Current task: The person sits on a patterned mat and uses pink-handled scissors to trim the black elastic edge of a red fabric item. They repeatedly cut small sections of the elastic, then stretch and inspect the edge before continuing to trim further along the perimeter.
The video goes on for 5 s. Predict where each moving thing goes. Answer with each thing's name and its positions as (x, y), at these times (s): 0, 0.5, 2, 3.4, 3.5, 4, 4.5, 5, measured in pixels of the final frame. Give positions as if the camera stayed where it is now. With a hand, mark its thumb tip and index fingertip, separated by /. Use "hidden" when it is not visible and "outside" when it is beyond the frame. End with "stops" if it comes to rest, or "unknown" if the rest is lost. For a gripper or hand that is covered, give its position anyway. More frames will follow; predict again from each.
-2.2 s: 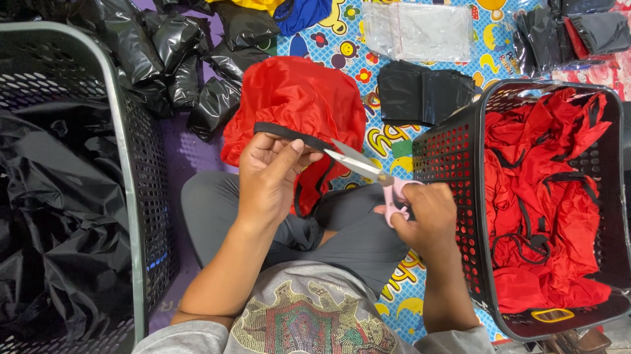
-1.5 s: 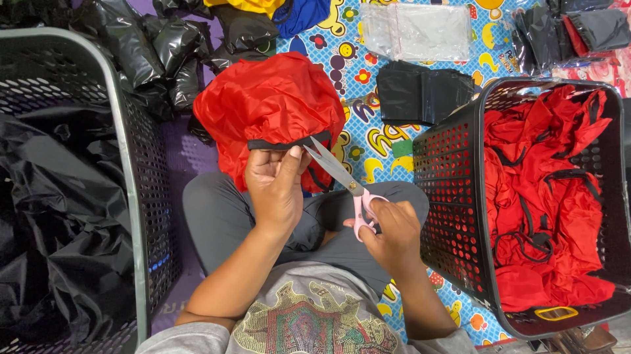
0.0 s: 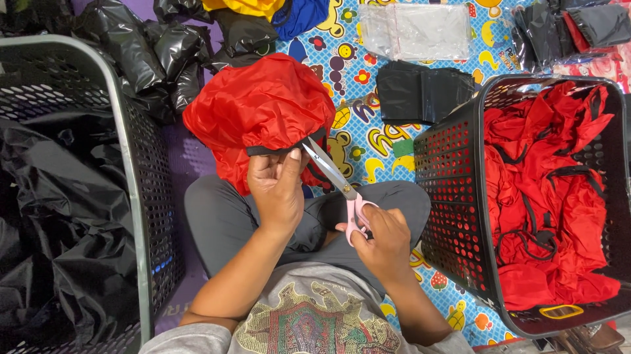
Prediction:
pink-handled scissors: (348, 190) (355, 191) (356, 195) (359, 186) (367, 184) (352, 188) (356, 186) (360, 192)
red fabric cover with black elastic edge: (262, 113) (262, 115) (290, 122) (280, 119) (279, 119) (282, 121) (279, 122) (286, 124)
left hand: (296, 151)/(283, 134) (296, 147)/(282, 129) (274, 141)/(266, 128) (275, 143)/(267, 131) (274, 142)/(266, 131) (278, 142)/(268, 131) (276, 145)/(267, 132) (282, 146)/(246, 125)
right hand: (354, 223)/(360, 211) (355, 227)/(365, 216) (345, 229)/(363, 220) (360, 219)/(373, 211) (362, 220)/(378, 209) (362, 219)/(366, 208) (359, 214)/(371, 207) (354, 225)/(372, 212)

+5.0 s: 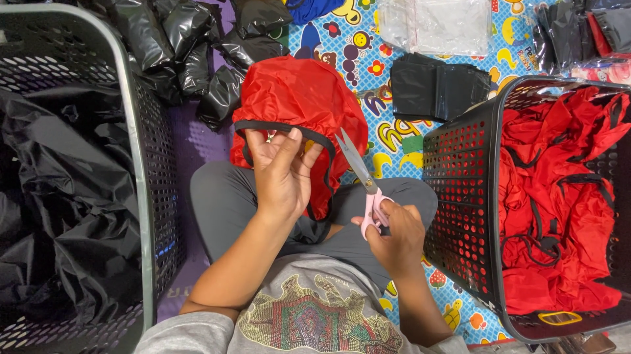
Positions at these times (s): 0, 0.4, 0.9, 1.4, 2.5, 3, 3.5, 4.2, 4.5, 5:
pink-handled scissors: (370, 185) (367, 188) (367, 185) (367, 184) (401, 167) (350, 132) (353, 101) (357, 184) (344, 178) (345, 177)
red fabric cover with black elastic edge: (300, 110) (301, 109) (295, 112) (288, 110) (294, 111) (306, 121) (315, 148) (292, 119) (274, 105) (266, 114)
left hand: (294, 133)/(258, 108) (289, 137)/(262, 110) (292, 141)/(270, 110) (281, 138)/(280, 125) (288, 139)/(291, 142) (313, 147)/(313, 149) (315, 155)/(324, 151) (301, 133)/(303, 118) (309, 136)/(303, 113) (314, 145)/(305, 124)
right hand: (361, 218)/(380, 207) (361, 220)/(378, 210) (366, 216)/(381, 205) (370, 213)/(384, 203) (376, 201)/(402, 192) (334, 149)/(350, 150) (335, 149)/(349, 127) (342, 221)/(366, 210) (332, 218)/(355, 204) (343, 213)/(354, 200)

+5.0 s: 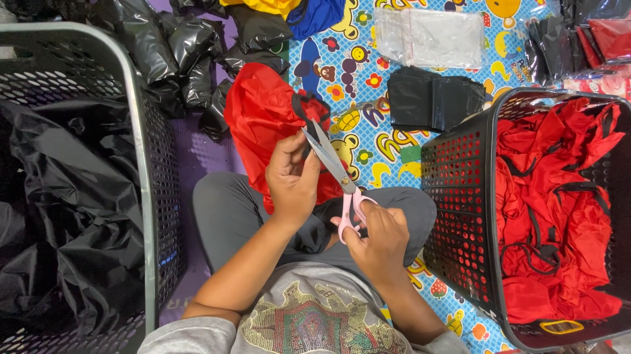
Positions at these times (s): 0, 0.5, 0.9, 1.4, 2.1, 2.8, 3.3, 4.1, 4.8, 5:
red fabric cover with black elastic edge: (270, 123) (259, 116) (255, 122) (254, 123) (259, 125) (258, 126) (260, 126) (273, 122) stops
left hand: (316, 153)/(308, 133) (315, 156)/(304, 138) (315, 156)/(300, 137) (316, 161)/(301, 143) (315, 162)/(301, 140) (313, 159)/(299, 134) (314, 161)/(301, 136) (297, 156)/(290, 127) stops
right hand: (345, 219)/(355, 206) (341, 217)/(355, 210) (336, 226)/(357, 213) (333, 229)/(351, 215) (332, 230)/(351, 215) (331, 228)/(354, 210) (334, 222)/(351, 208) (342, 224)/(349, 207) (347, 219)/(353, 207) (348, 221)/(357, 207)

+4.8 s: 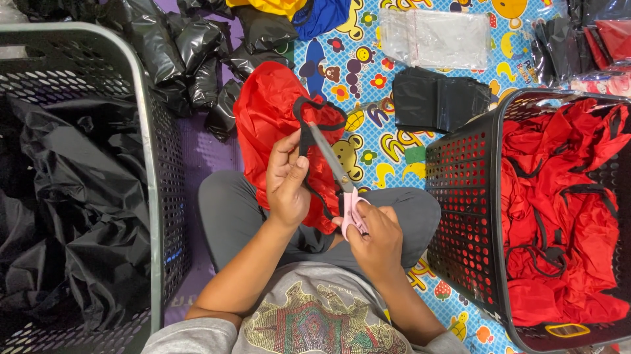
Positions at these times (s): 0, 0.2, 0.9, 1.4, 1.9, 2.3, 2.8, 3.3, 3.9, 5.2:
pink-handled scissors: (346, 183) (350, 185) (342, 189) (340, 187) (346, 187) (344, 185) (366, 181) (369, 178) (372, 179) (381, 181)
red fabric cover with black elastic edge: (276, 123) (275, 123) (268, 124) (269, 124) (278, 122) (271, 125) (290, 128) (303, 143) (311, 144) (295, 135)
left hand: (299, 158)/(296, 131) (299, 158)/(295, 131) (298, 161)/(293, 141) (297, 160)/(293, 139) (300, 159)/(295, 128) (297, 159)/(294, 127) (302, 142)/(292, 118) (303, 138)/(300, 129) (307, 148)/(309, 134) (313, 145)/(308, 134)
right hand: (350, 220)/(356, 208) (351, 222)/(360, 208) (346, 225)/(350, 214) (350, 226)/(353, 212) (353, 221)/(357, 208) (350, 215)/(358, 206) (351, 219)/(370, 208) (352, 216)/(371, 206) (358, 214)/(378, 203) (394, 210)/(402, 197)

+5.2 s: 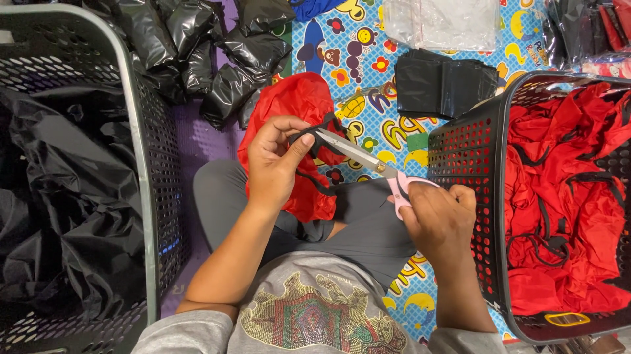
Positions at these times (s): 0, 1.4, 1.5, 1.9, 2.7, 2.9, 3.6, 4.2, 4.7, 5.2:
red fabric cover with black elastic edge: (294, 123) (316, 117) (319, 117) (326, 114) (340, 93) (349, 92) (356, 112) (362, 119) (371, 122) (381, 119)
left hand: (313, 133)/(307, 122) (302, 127)/(297, 122) (302, 130)/(296, 124) (324, 128)/(320, 109) (341, 124)/(338, 94) (347, 127)/(347, 104) (355, 129)/(361, 130) (335, 144)/(332, 157) (360, 145)/(342, 163) (336, 138)/(341, 119)
right hand: (397, 200)/(406, 188) (377, 208)/(390, 197) (373, 209)/(389, 198) (366, 207)/(387, 196) (352, 152)/(360, 158) (351, 154)/(357, 161) (411, 147)/(413, 153) (413, 166)/(412, 171) (405, 169)/(404, 175) (370, 158)/(372, 154)

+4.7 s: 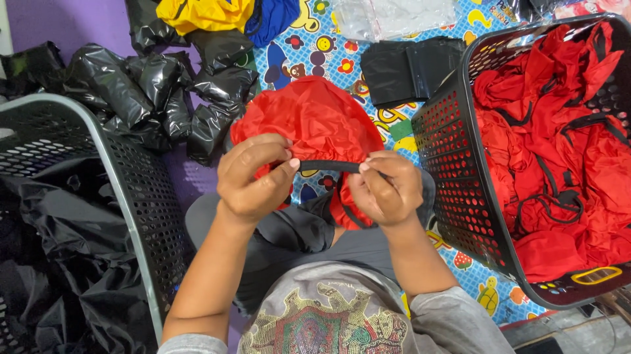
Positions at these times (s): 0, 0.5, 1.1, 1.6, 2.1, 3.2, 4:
red fabric cover with black elastic edge: (311, 128) (326, 122) (301, 111) (294, 110) (297, 112) (280, 113) (288, 117)
left hand: (298, 152)/(290, 172) (289, 150)/(290, 131) (301, 147)/(292, 137) (308, 154)/(296, 146) (301, 151)/(293, 143) (300, 151)/(296, 142) (294, 151)/(290, 139)
right hand: (360, 162)/(361, 168) (325, 160)/(326, 156) (328, 150)/(326, 148) (325, 143)/(325, 143) (326, 142)/(325, 142) (315, 144)/(316, 145) (312, 144)/(311, 152)

